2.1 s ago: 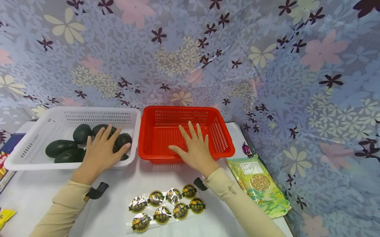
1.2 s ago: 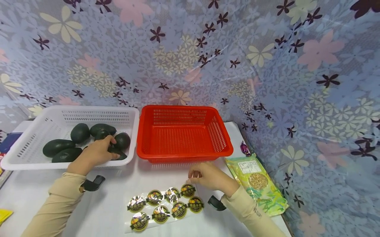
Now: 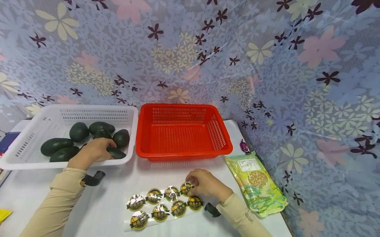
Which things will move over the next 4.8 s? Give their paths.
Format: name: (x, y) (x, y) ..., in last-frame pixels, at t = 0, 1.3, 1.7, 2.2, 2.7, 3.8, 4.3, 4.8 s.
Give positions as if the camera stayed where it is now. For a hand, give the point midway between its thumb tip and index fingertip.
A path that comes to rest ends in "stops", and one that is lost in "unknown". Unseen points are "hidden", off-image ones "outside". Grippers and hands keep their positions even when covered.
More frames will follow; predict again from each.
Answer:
dark green avocado: (115, 153) (115, 153) (115, 154) (116, 154) (115, 154) (116, 151) (113, 148) (108, 144)
left hand: (120, 153) (120, 154) (120, 154) (119, 154) (120, 155) (121, 153) (121, 149) (117, 137)
right hand: (192, 187) (193, 188) (193, 188) (192, 187) (192, 187) (194, 186) (195, 180) (190, 176)

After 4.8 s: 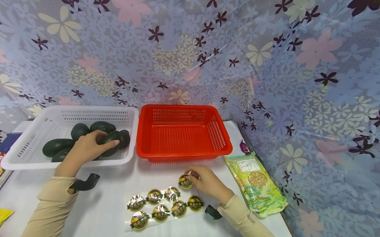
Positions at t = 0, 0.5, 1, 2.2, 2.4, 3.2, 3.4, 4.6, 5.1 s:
dark green avocado: (109, 144) (125, 136) (143, 141) (158, 150) (158, 150) (158, 151) (158, 151) (159, 151) (159, 147)
round black and gold sticker: (186, 182) (176, 168) (168, 158) (163, 151) (163, 151) (160, 153) (160, 153) (160, 153) (160, 147)
left hand: (118, 137) (131, 132) (148, 135) (164, 152) (165, 151) (168, 148) (168, 147) (163, 144) (163, 140)
right hand: (190, 176) (184, 165) (178, 152) (173, 145) (173, 145) (171, 147) (171, 146) (174, 146) (174, 144)

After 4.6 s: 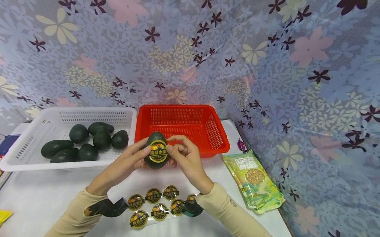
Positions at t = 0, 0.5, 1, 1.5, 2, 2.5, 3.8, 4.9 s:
dark green avocado: (156, 149) (156, 145) (157, 146) (155, 147) (159, 145) (166, 136) (171, 145) (168, 145)
round black and gold sticker: (157, 151) (157, 145) (159, 145) (156, 150) (160, 143) (162, 137) (167, 146) (164, 147)
left hand: (160, 143) (161, 139) (162, 139) (163, 140) (159, 138) (148, 132) (100, 148) (102, 150)
right hand: (171, 144) (171, 142) (168, 143) (166, 144) (168, 143) (173, 132) (174, 140) (172, 139)

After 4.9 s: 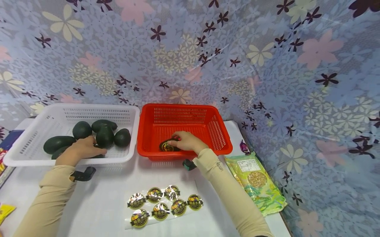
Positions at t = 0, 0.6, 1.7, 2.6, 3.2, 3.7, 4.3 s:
dark green avocado: (92, 150) (97, 141) (121, 155) (143, 176) (154, 187) (155, 191) (156, 191)
round black and gold sticker: (167, 146) (167, 138) (168, 135) stops
left hand: (105, 147) (107, 136) (134, 150) (155, 176) (164, 188) (165, 193) (165, 193)
right hand: (175, 139) (175, 139) (183, 163) (193, 199) (196, 204) (196, 204) (198, 202)

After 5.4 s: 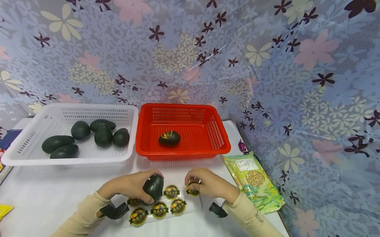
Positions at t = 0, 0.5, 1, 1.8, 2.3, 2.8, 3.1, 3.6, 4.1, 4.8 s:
dark green avocado: (153, 188) (155, 178) (158, 170) (162, 171) (163, 170) (163, 170) (163, 171) (164, 168) (163, 162) (162, 164)
round black and gold sticker: (193, 189) (179, 176) (173, 169) (167, 170) (165, 170) (165, 170) (166, 170) (165, 164) (162, 158) (161, 161)
left hand: (163, 190) (166, 175) (169, 166) (171, 168) (173, 168) (173, 168) (172, 163) (172, 156) (168, 148) (166, 153)
right hand: (192, 185) (183, 170) (181, 162) (174, 159) (172, 163) (171, 163) (170, 163) (169, 160) (169, 155) (172, 154)

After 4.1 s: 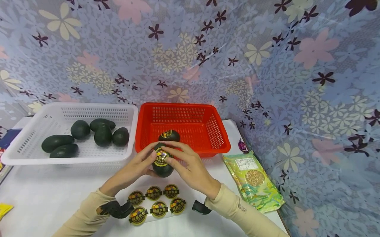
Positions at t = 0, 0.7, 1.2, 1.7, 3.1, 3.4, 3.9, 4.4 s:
dark green avocado: (162, 161) (162, 164) (162, 164) (163, 154) (183, 140) (191, 135) (192, 136) (190, 141)
round black and gold sticker: (161, 157) (160, 161) (162, 162) (163, 152) (184, 136) (190, 131) (191, 133) (188, 139)
left hand: (168, 148) (166, 153) (166, 152) (166, 145) (155, 138) (138, 129) (107, 118) (111, 125)
right hand: (168, 154) (172, 153) (173, 152) (169, 154) (186, 138) (192, 133) (194, 133) (191, 139)

